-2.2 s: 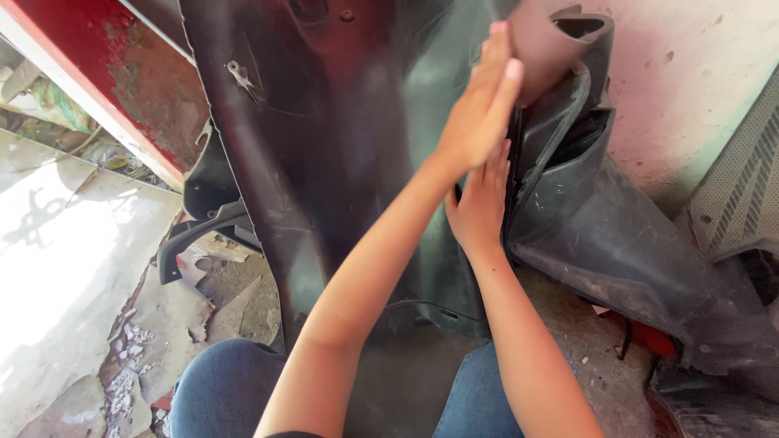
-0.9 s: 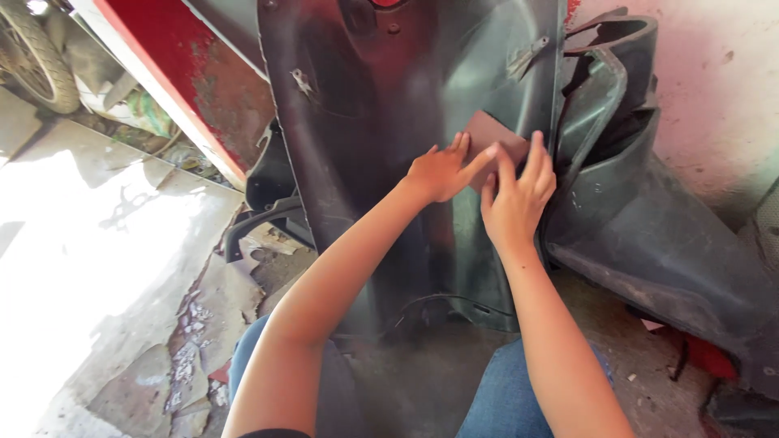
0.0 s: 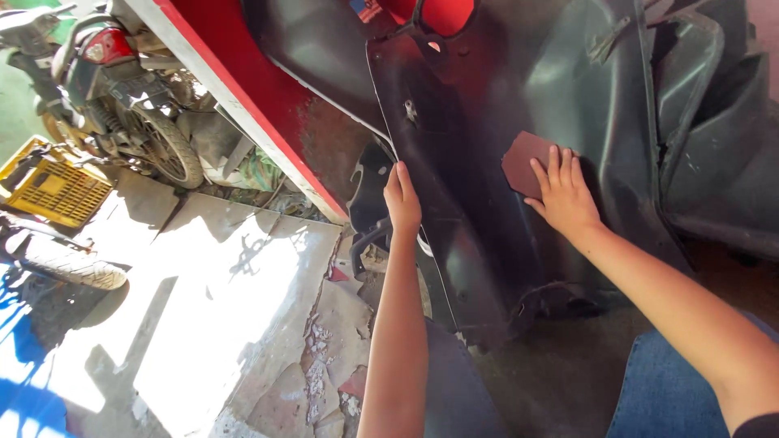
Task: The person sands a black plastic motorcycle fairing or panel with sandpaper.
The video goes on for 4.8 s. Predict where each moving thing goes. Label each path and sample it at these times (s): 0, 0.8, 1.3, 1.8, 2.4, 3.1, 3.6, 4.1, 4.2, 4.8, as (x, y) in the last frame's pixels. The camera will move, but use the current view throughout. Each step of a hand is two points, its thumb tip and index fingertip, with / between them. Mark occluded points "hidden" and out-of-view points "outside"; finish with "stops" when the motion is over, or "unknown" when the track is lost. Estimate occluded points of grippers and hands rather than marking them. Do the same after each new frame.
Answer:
black plastic leg-shield panel: (517, 164) (544, 164) (550, 168) (543, 171) (542, 173) (539, 177) (539, 185) (536, 187) (533, 187) (526, 191)
reddish-brown sandpaper sheet: (531, 164) (519, 142) (512, 139) (466, 156) (443, 143) (427, 151) (437, 139) (430, 139) (410, 149) (424, 136)
left hand: (401, 164)/(410, 174) (402, 170)/(409, 162) (398, 176)/(412, 175) (398, 178)/(401, 171) (426, 181)/(416, 174) (381, 187)/(394, 168) (378, 191)/(396, 173) (376, 192)/(382, 176) (378, 192)/(389, 174) (373, 192)/(373, 182)
right hand: (528, 199)/(536, 157) (502, 169)/(497, 129) (498, 139)/(519, 115) (446, 154)/(450, 143) (444, 133)/(443, 105) (438, 142)/(431, 114) (439, 131)/(450, 104) (428, 133)/(442, 106) (416, 145)/(417, 113) (435, 129)/(431, 101)

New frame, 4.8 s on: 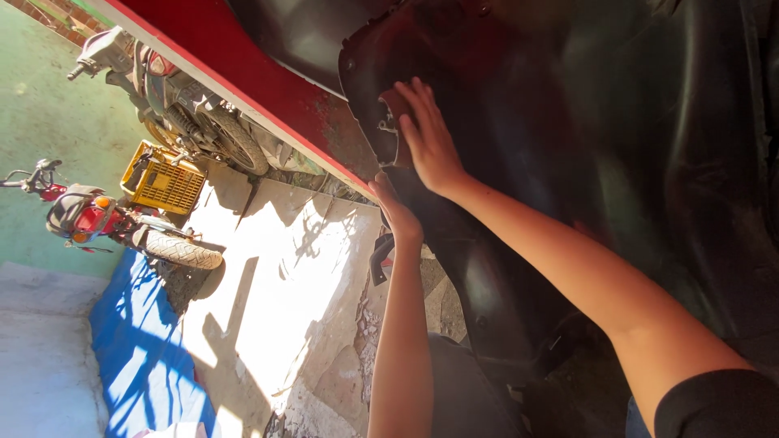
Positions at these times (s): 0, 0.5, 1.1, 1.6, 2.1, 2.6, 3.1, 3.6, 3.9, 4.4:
black plastic leg-shield panel: (554, 164) (555, 160) (551, 164) (549, 164) (548, 168) (548, 167) (546, 164) (548, 171) (546, 166) (538, 167)
reddish-brown sandpaper sheet: (399, 125) (407, 128) (400, 139) (416, 122) (455, 109) (440, 116) (417, 125) (392, 143) (423, 116) (413, 126)
right hand: (406, 117)/(404, 84) (409, 123)/(412, 88) (404, 139)/(404, 99) (413, 120)/(421, 82) (445, 108)/(455, 70) (430, 116)/(444, 77) (412, 126)/(420, 89) (392, 140)/(395, 101) (412, 114)/(424, 78) (406, 126)/(417, 93)

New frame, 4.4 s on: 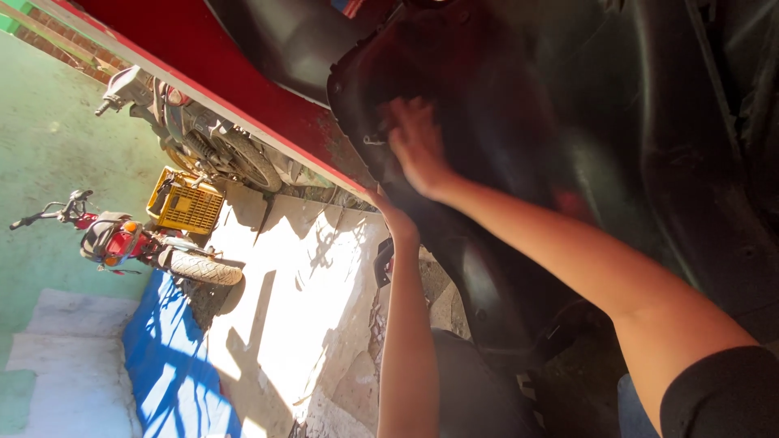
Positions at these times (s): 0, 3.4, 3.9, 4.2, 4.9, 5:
black plastic leg-shield panel: (529, 158) (537, 182) (539, 181) (528, 184) (489, 171) (491, 169)
reddish-brown sandpaper sheet: (399, 131) (711, 66) outside (725, 100) (594, 91) (604, 93)
left hand: (369, 194)/(377, 181) (361, 227)/(394, 207) (394, 208)/(389, 191) (403, 213)/(406, 186) (368, 109)/(367, 108) (369, 84)/(371, 83)
right hand: (393, 133)/(400, 99) (706, 19)/(736, 21) (768, 72)/(770, 55) unknown

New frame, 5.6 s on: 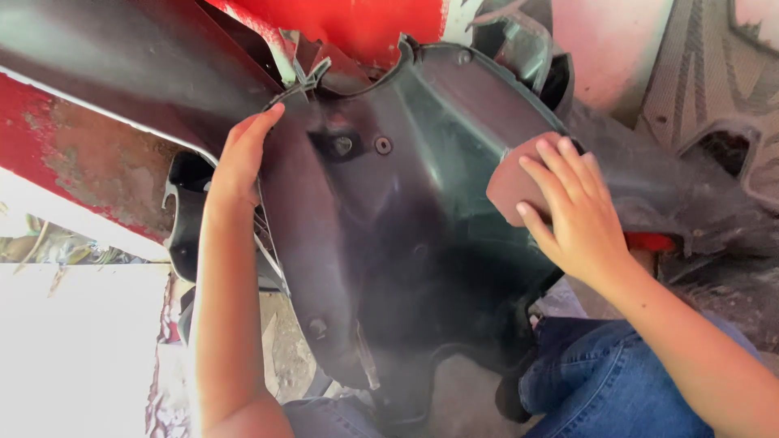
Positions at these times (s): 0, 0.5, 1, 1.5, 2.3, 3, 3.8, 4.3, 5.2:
black plastic leg-shield panel: (414, 221) (398, 228) (392, 239) (397, 236) (404, 248) (400, 245) (403, 253) stops
reddish-brown sandpaper sheet: (533, 180) (551, 184) (522, 190) (500, 204) (459, 135) (437, 116) (490, 171) (481, 142) (468, 154)
left hand: (275, 108)/(276, 113) (207, 122)/(187, 114) (225, 121)/(231, 131) (259, 129)/(245, 124) (283, 158)/(249, 134) (267, 144)/(249, 130) (276, 170)/(253, 140) (283, 170)/(257, 137) (290, 173)/(260, 138)
right hand: (522, 209)/(527, 161) (531, 206)/(568, 170) (516, 220)/(527, 176) (483, 246)/(485, 192) (434, 165)/(443, 108) (411, 147)/(420, 82) (468, 207)/(475, 140) (463, 172)/(487, 108) (442, 197)/(440, 138)

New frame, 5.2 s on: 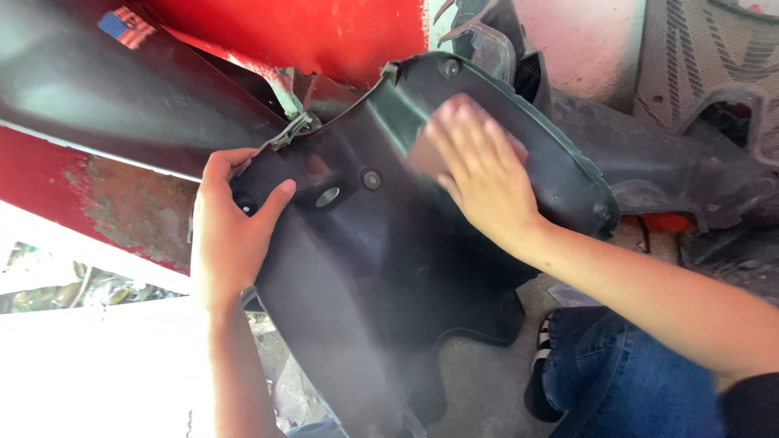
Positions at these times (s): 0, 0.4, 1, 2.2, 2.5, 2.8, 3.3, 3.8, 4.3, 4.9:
reddish-brown sandpaper sheet: (460, 140) (449, 109) (457, 122) (521, 147) (506, 174) (472, 207) (444, 217) (441, 194) (499, 156) (516, 181)
left hand: (289, 185)/(256, 155) (298, 181)/(262, 150) (304, 169)/(287, 138) (283, 160)/(271, 128) (273, 158)/(268, 130) (268, 155)/(256, 124) (294, 164)/(265, 118) (295, 167)/(263, 125) (290, 163)/(259, 126) (289, 162)/(259, 124)
right hand: (441, 185)/(430, 129) (413, 149)/(422, 82) (427, 165)/(423, 114) (489, 183)/(507, 126) (494, 199)/(488, 139) (471, 226)/(464, 187) (433, 242)/(430, 200) (430, 223)/(432, 178) (480, 190)/(480, 148) (511, 213)/(499, 177)

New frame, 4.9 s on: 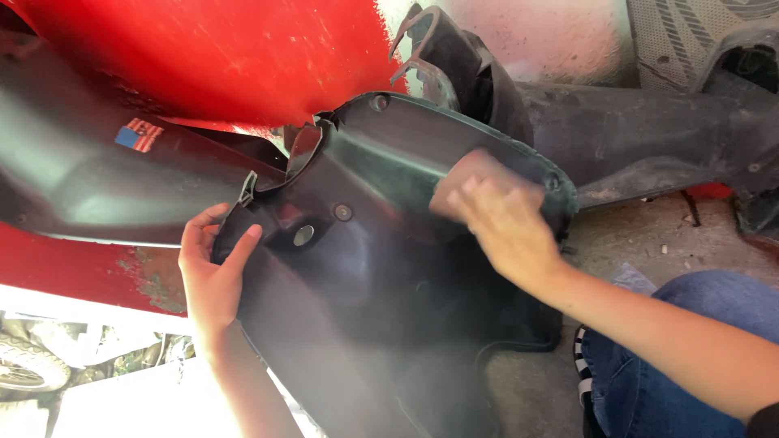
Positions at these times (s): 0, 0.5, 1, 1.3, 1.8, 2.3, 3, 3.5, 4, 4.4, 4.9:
black plastic leg-shield panel: (396, 274) (392, 276) (397, 279) (409, 282) (407, 286) (409, 283) (397, 277) (396, 272) (396, 273) (390, 272) (397, 273)
reddish-brown sandpaper sheet: (481, 191) (422, 261) (387, 239) (381, 260) (378, 259) (340, 278) (336, 285) (316, 347) (310, 356) (380, 213) (323, 299)
left hand: (256, 232)/(227, 207) (252, 226)/(223, 203) (264, 228)/(237, 207) (278, 236)/(250, 212) (271, 226)/(242, 199) (252, 221)/(234, 203) (250, 223)/(221, 202) (218, 213)/(214, 203) (226, 214)/(218, 200) (235, 219)/(218, 201) (239, 215)/(219, 197)
right hand: (486, 222)/(461, 192) (433, 285)/(410, 253) (396, 271)/(390, 225) (373, 307)/(367, 259) (374, 313)/(356, 253) (351, 308)/(328, 266) (341, 306)/(322, 266) (349, 358)/(342, 300) (334, 392)/(313, 331) (383, 240)/(378, 195) (337, 307)/(317, 263)

